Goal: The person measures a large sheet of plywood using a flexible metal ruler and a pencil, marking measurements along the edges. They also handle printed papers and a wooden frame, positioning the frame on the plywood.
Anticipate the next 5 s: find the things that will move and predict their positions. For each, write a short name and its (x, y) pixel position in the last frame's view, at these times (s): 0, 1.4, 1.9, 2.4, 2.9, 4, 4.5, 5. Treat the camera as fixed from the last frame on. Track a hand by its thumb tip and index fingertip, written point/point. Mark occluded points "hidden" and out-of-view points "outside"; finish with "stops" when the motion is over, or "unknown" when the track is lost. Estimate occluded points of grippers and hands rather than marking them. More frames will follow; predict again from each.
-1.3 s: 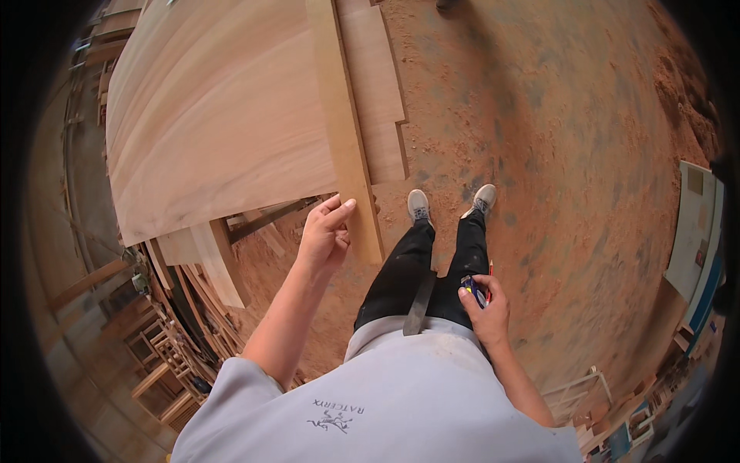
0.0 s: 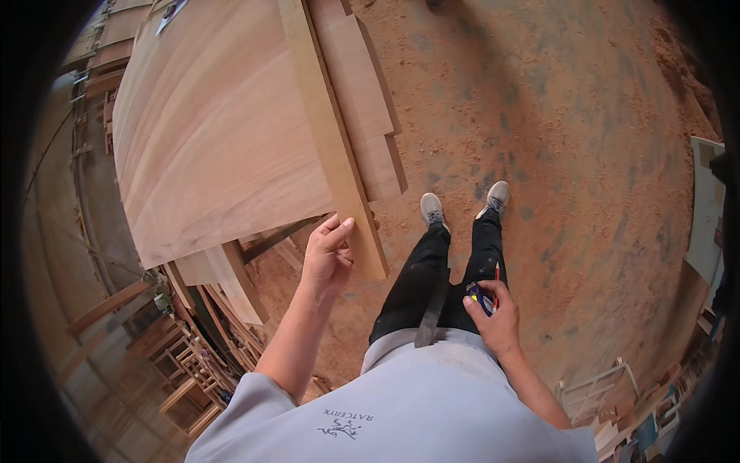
triangular wooden frame: (324, 116) (134, 18) (146, 10) stops
blue and yellow tape measure: (480, 297) (506, 283) (564, 262) hidden hidden hidden hidden hidden
red pencil: (497, 277) (525, 262) hidden hidden hidden hidden hidden hidden
left hand: (350, 219)/(359, 212) (392, 222)/(386, 200) (369, 244)/(368, 233) (372, 255)/(370, 245) (364, 250)/(363, 240) (369, 256)/(371, 255) stops
right hand: (466, 301)/(481, 288) (485, 288)/(504, 270) (550, 260)/(559, 257) (567, 295)/(568, 303) (559, 287)/(563, 294) (568, 274)/(571, 280) stops

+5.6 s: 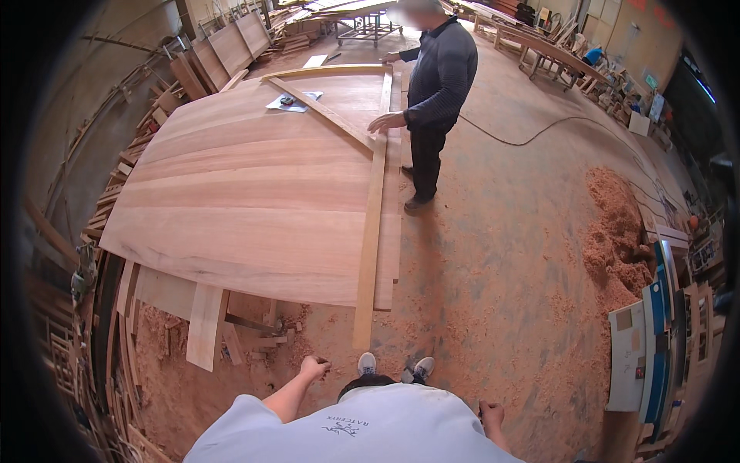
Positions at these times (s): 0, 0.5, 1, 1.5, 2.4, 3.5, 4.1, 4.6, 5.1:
triangular wooden frame: (379, 160) (379, 160) (379, 160) (379, 160) (379, 160) (379, 160) (379, 160) (379, 160) (377, 204)
left hand: (329, 365)/(329, 365) (328, 364)/(327, 365) (328, 362)/(327, 364) (327, 363)/(327, 365) (328, 364)/(328, 366) (319, 349)/(319, 348) (314, 344)/(314, 347) (277, 285)/(295, 288) (316, 260)/(322, 229)

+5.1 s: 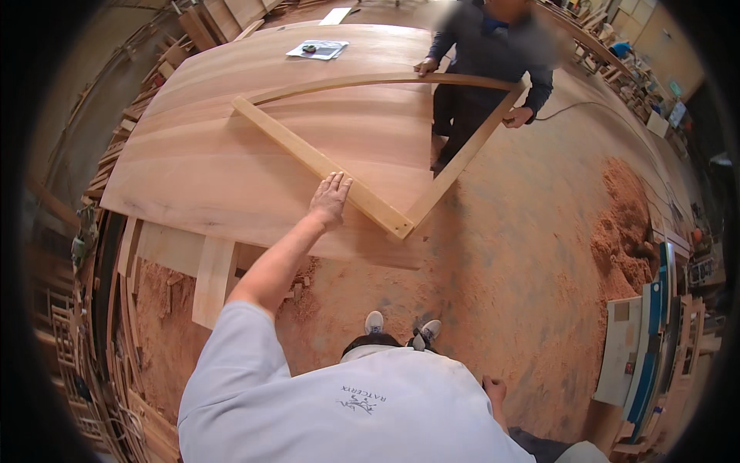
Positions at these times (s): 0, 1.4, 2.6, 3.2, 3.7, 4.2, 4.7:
triangular wooden frame: (416, 156) (407, 197) (356, 239) (391, 219) (380, 209) (389, 184) (418, 174)
left hand: (338, 212)/(347, 180) (286, 279)/(299, 266) (255, 325)/(262, 320) (300, 298)/(306, 284) (321, 290)/(328, 266) (262, 272)/(255, 283) (259, 261)/(267, 276)
right hand: (486, 375)/(484, 384) (458, 333)/(464, 337) (438, 364)/(443, 369) (441, 373)/(444, 378) (421, 357)/(425, 361) (401, 292)/(400, 300) (387, 290)/(394, 297)

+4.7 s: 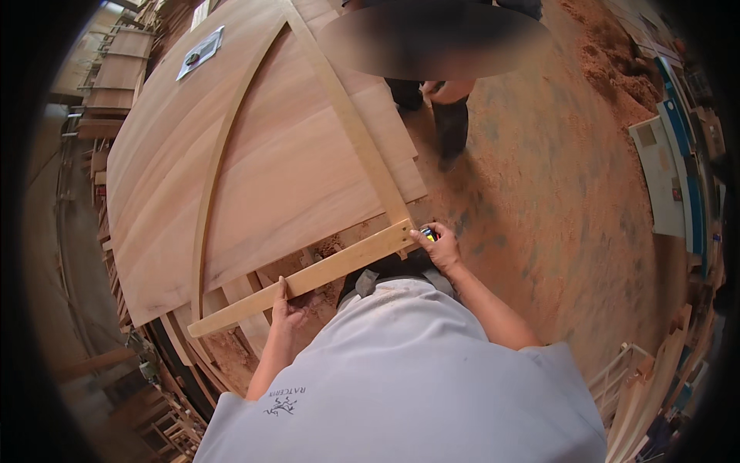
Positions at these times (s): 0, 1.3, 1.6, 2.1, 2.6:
triangular wooden frame: (349, 122) (287, 156) (299, 151) (354, 120) (326, 89)
left hand: (279, 278)/(296, 282) (291, 273)/(304, 276) (295, 267)/(307, 271) (289, 275)/(301, 292) (292, 277)/(289, 255)
right hand: (410, 233)/(422, 231) (386, 234)/(369, 247) (387, 221)/(373, 237) (426, 239)/(429, 228) (420, 238)/(424, 226)

